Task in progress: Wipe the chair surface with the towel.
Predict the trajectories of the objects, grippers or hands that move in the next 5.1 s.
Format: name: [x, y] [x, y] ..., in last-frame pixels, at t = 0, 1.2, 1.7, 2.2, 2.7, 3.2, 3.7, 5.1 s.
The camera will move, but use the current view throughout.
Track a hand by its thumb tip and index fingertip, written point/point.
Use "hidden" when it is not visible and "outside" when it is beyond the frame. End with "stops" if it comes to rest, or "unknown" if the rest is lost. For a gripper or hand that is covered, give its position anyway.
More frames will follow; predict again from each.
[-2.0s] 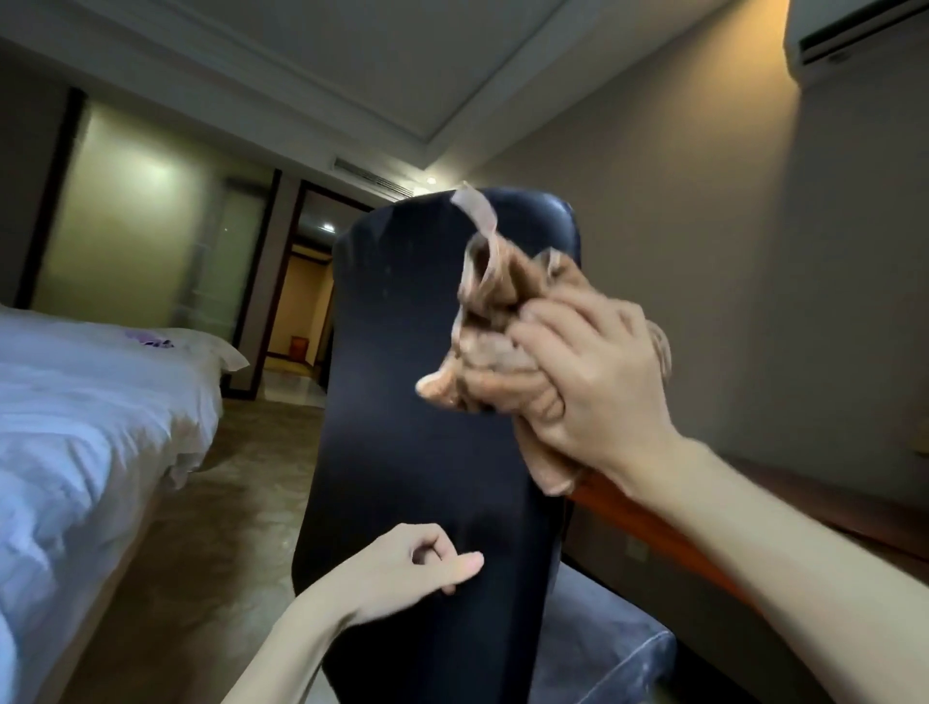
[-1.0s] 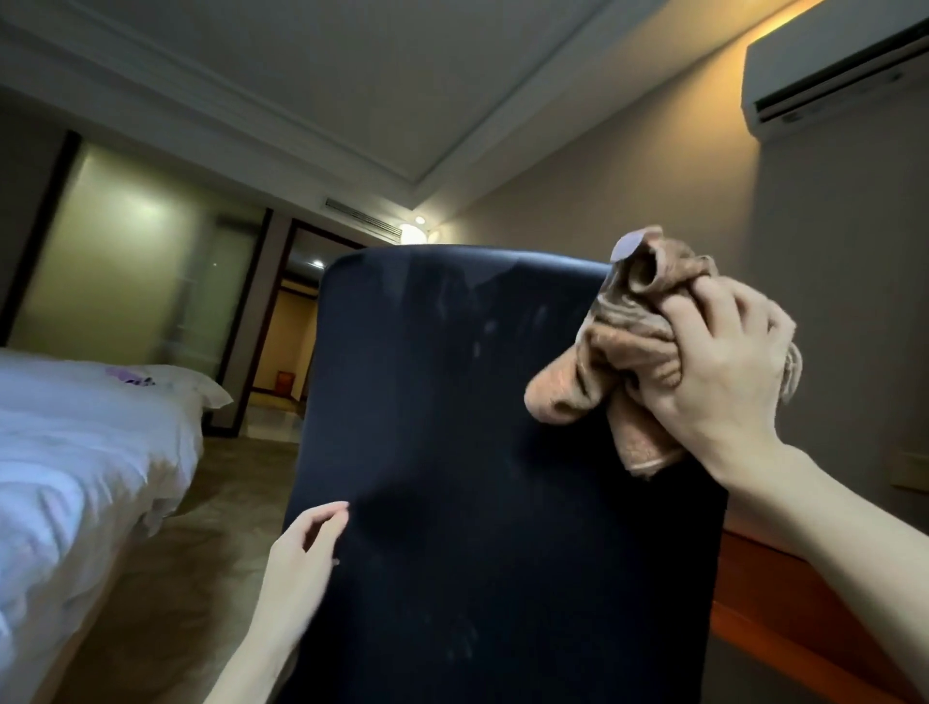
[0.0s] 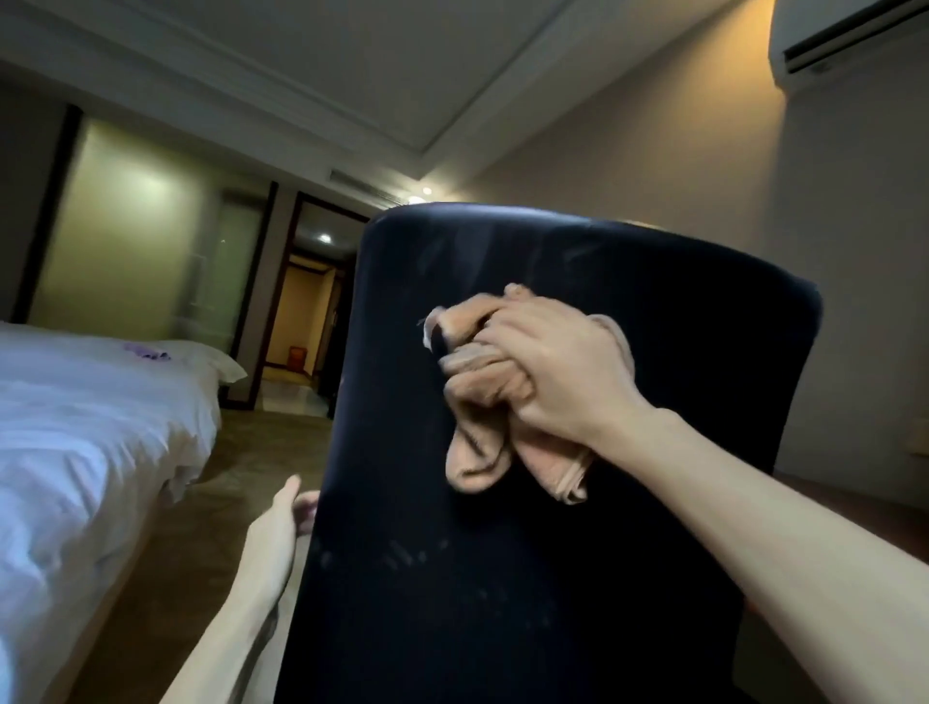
tan towel: [511, 392] [436, 551] [417, 547] outside [371, 679] [428, 334] [370, 573] [546, 378]
black swivel office chair: [537, 501] [561, 493] [561, 496] [572, 497] [576, 494] [553, 505] [589, 503] [592, 509]
left hand: [288, 481]/[331, 500] [313, 467]/[355, 503] [334, 453]/[372, 505] [324, 457]/[404, 530] [316, 454]/[402, 509] [326, 452]/[380, 460] [309, 439]/[373, 457] [313, 352]/[398, 376]
right hand: [510, 378]/[485, 351] [429, 587]/[425, 556] [407, 552]/[403, 516] outside outside/[360, 699] [425, 303]/[415, 279] [360, 631]/[348, 576] [547, 362]/[535, 332]

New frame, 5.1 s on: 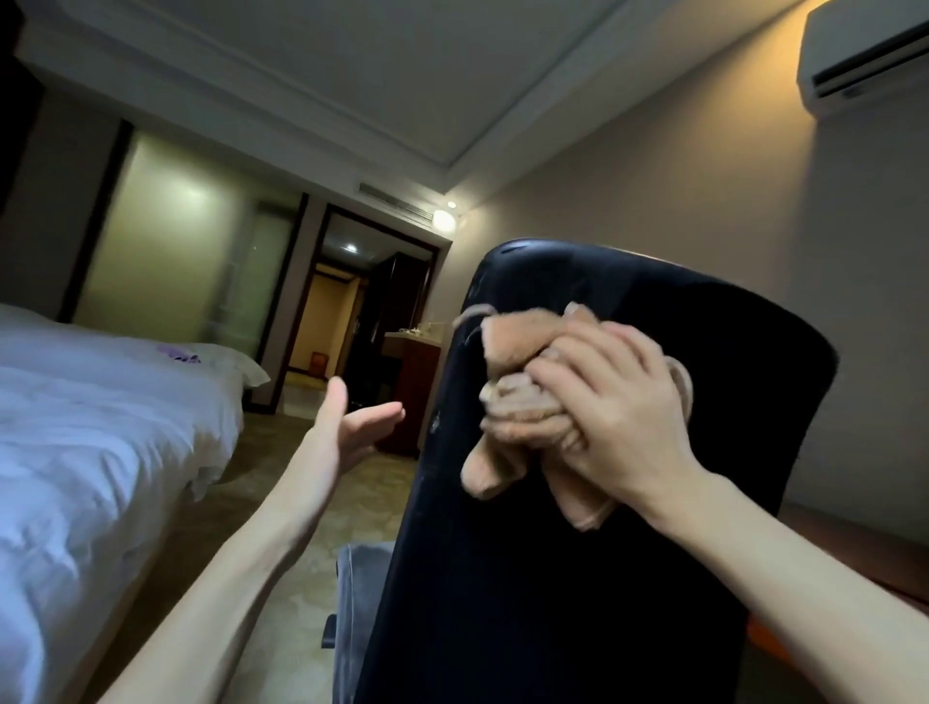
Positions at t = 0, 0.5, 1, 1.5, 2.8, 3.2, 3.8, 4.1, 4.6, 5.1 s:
tan towel: [549, 406] [522, 422] [470, 402] [739, 370] [592, 395] [546, 597] [602, 402] [564, 501] [618, 562] [778, 599]
black swivel office chair: [588, 537] [606, 509] [606, 501] [599, 499] [620, 564] [606, 560] [567, 608] [552, 630] [546, 658] outside
left hand: [331, 374]/[409, 397] [395, 289]/[453, 325] [394, 283]/[455, 321] [413, 297]/[446, 318] [467, 317]/[555, 352] [405, 431]/[475, 438] [441, 474]/[507, 489] [417, 484]/[482, 498] [425, 498]/[485, 519] [504, 514]/[556, 540]
right hand: [550, 391]/[539, 362] [530, 392]/[514, 379] [479, 411]/[449, 365] [750, 367]/[763, 307] [581, 407]/[555, 375] [539, 656]/[518, 619] [592, 390]/[575, 353] [548, 507]/[532, 480] [592, 552]/[594, 540] [769, 593]/[735, 552]

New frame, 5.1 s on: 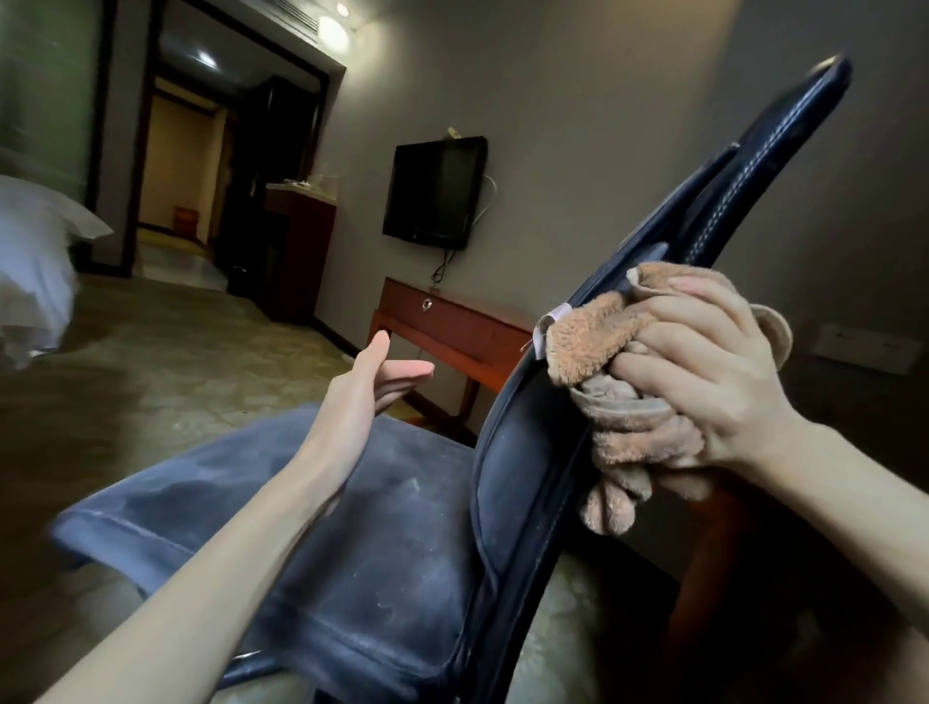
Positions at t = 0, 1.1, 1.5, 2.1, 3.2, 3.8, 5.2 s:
tan towel: [639, 392] [692, 404] [717, 388] [648, 426] [663, 433] [717, 351] [675, 405]
black swivel office chair: [486, 501] [503, 493] [519, 460] [492, 457] [495, 488] [482, 480] [483, 481]
left hand: [375, 339]/[433, 366] [429, 380]/[468, 407] [469, 415]/[499, 440] [434, 399]/[470, 427] [477, 431]/[496, 445] [545, 569]/[526, 526] [498, 639]/[478, 606]
right hand: [633, 385]/[607, 356] [681, 397]/[675, 362] [735, 377]/[766, 329] [662, 380]/[674, 365] [652, 415]/[651, 362] [724, 319]/[727, 284] [677, 395]/[682, 360]

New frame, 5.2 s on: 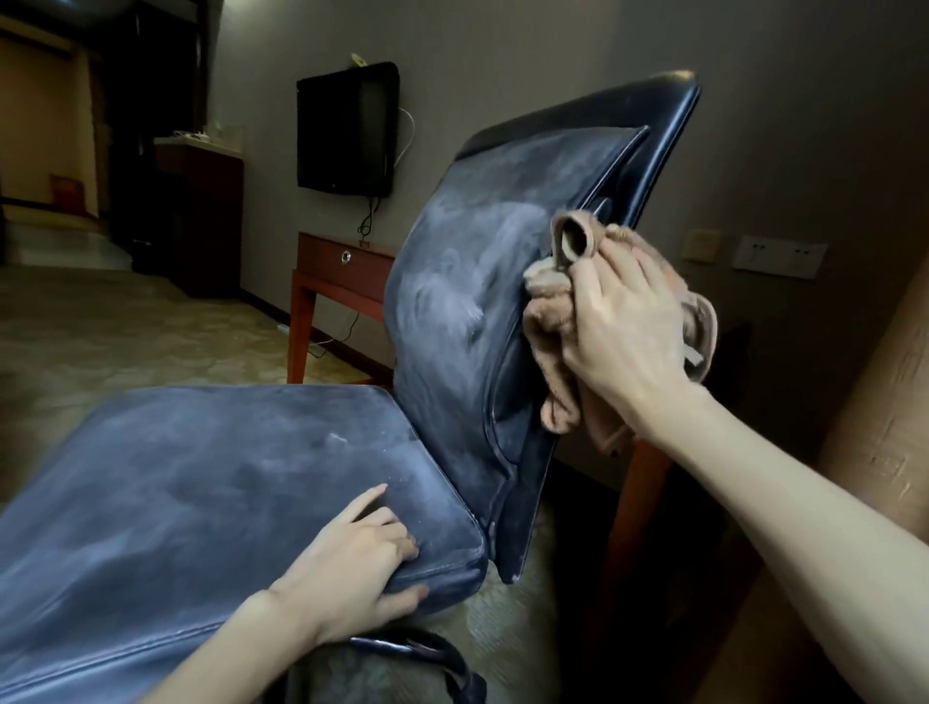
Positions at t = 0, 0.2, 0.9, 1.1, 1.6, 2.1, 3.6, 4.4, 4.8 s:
tan towel: [588, 327] [547, 456] [568, 350] [536, 464] [573, 309] [527, 401] [508, 444] [487, 431] [553, 239]
left hand: [427, 596]/[409, 564] [431, 577]/[414, 549] [426, 534]/[372, 556] [458, 542]/[435, 539] [476, 559]/[474, 543] [466, 546]/[467, 547] [460, 564]/[462, 553] [463, 546]/[464, 549] [464, 541]/[463, 555]
right hand: [589, 316]/[593, 277] [544, 446]/[541, 401] [551, 348]/[552, 294] [524, 465]/[527, 435] [581, 265]/[599, 225] [524, 390]/[513, 349] [491, 403]/[489, 387] [480, 468]/[455, 434] [553, 185]/[524, 161]

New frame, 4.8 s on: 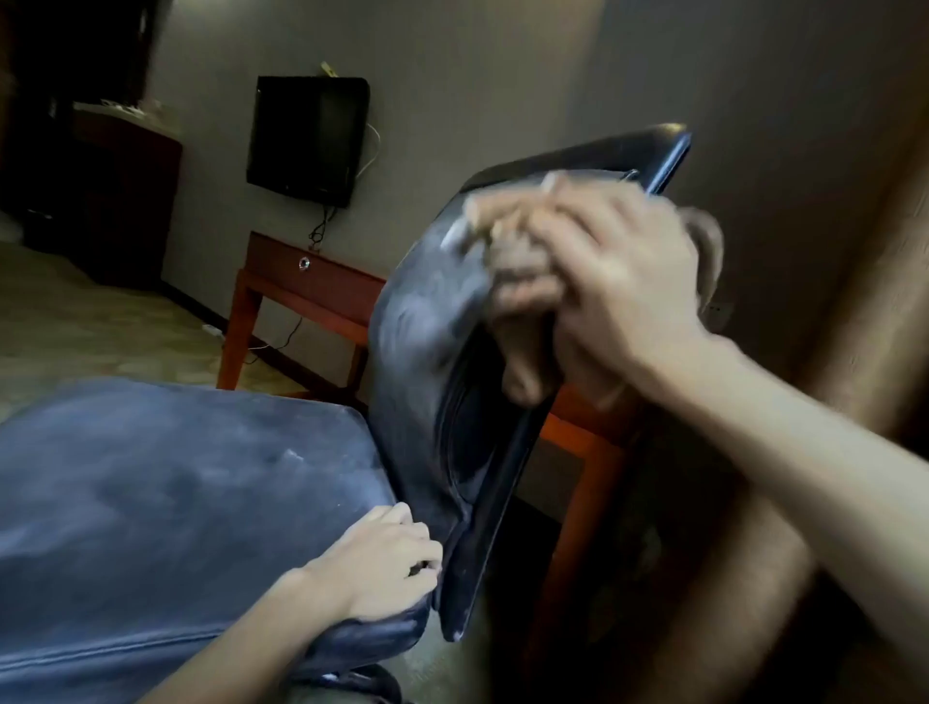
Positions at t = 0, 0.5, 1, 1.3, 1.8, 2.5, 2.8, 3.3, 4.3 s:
tan towel: [559, 283] [539, 334] [479, 539] [514, 390] [483, 558] [501, 508] [492, 570] [482, 502] [488, 577]
black swivel office chair: [374, 447] [380, 452] [374, 455] [368, 461] [368, 464] stops
left hand: [432, 559]/[429, 573] [429, 559]/[422, 577] [425, 561]/[415, 569] [424, 562]/[428, 573] [410, 566]/[403, 574] [418, 562]/[423, 580] [411, 563]/[396, 578] [419, 562]/[411, 577] [414, 560]/[398, 575]
right hand: [566, 238]/[540, 213] [529, 334]/[522, 304] [451, 554]/[450, 552] [506, 364]/[491, 336] [445, 578]/[454, 577] [500, 484]/[511, 469] [464, 550]/[474, 541] [470, 460]/[473, 440] [461, 537]/[468, 532]

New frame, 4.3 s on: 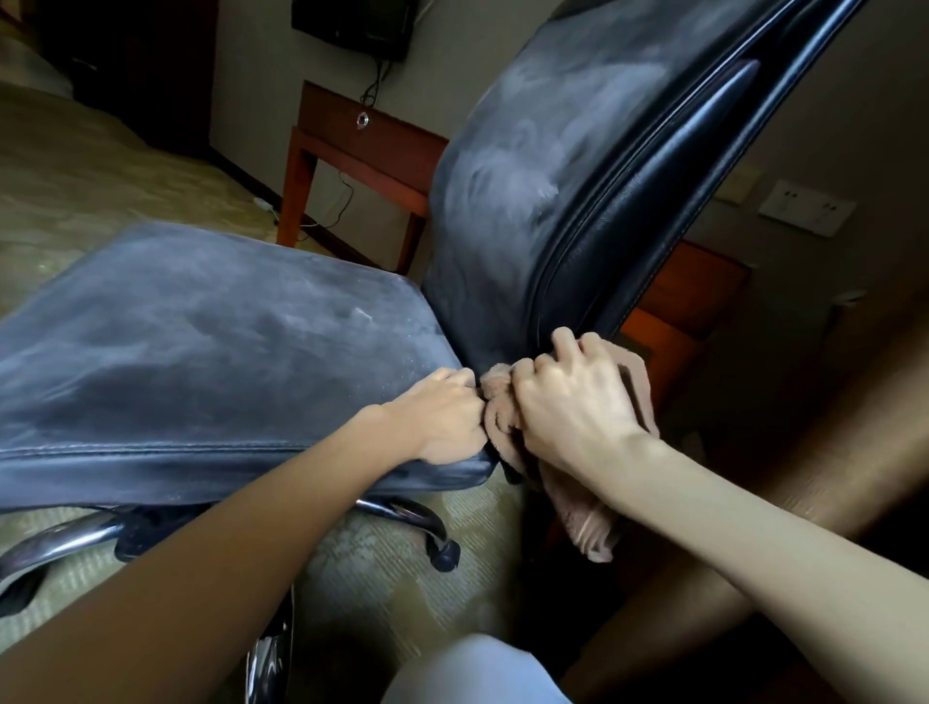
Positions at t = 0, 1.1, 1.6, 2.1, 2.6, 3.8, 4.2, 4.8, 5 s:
tan towel: [559, 435] [586, 381] [543, 593] [529, 476] [528, 454] [497, 444] [398, 475] [489, 461] [468, 470]
black swivel office chair: [433, 322] [436, 321] [435, 324] [444, 330] [442, 331] [391, 344] [391, 341] stops
left hand: [481, 416]/[465, 428] [486, 411]/[489, 428] [487, 413]/[501, 430] [485, 408]/[494, 428] [468, 397]/[480, 404] [18, 355]/[27, 413] [22, 352]/[28, 399] outside/[34, 382] outside/[22, 371]
right hand: [535, 397]/[542, 393] [590, 365]/[587, 332] [535, 581]/[535, 548] [513, 483]/[521, 456] [526, 431]/[528, 398] [503, 436]/[522, 409] [352, 516]/[424, 435] [486, 461]/[489, 418] [464, 470]/[470, 421]

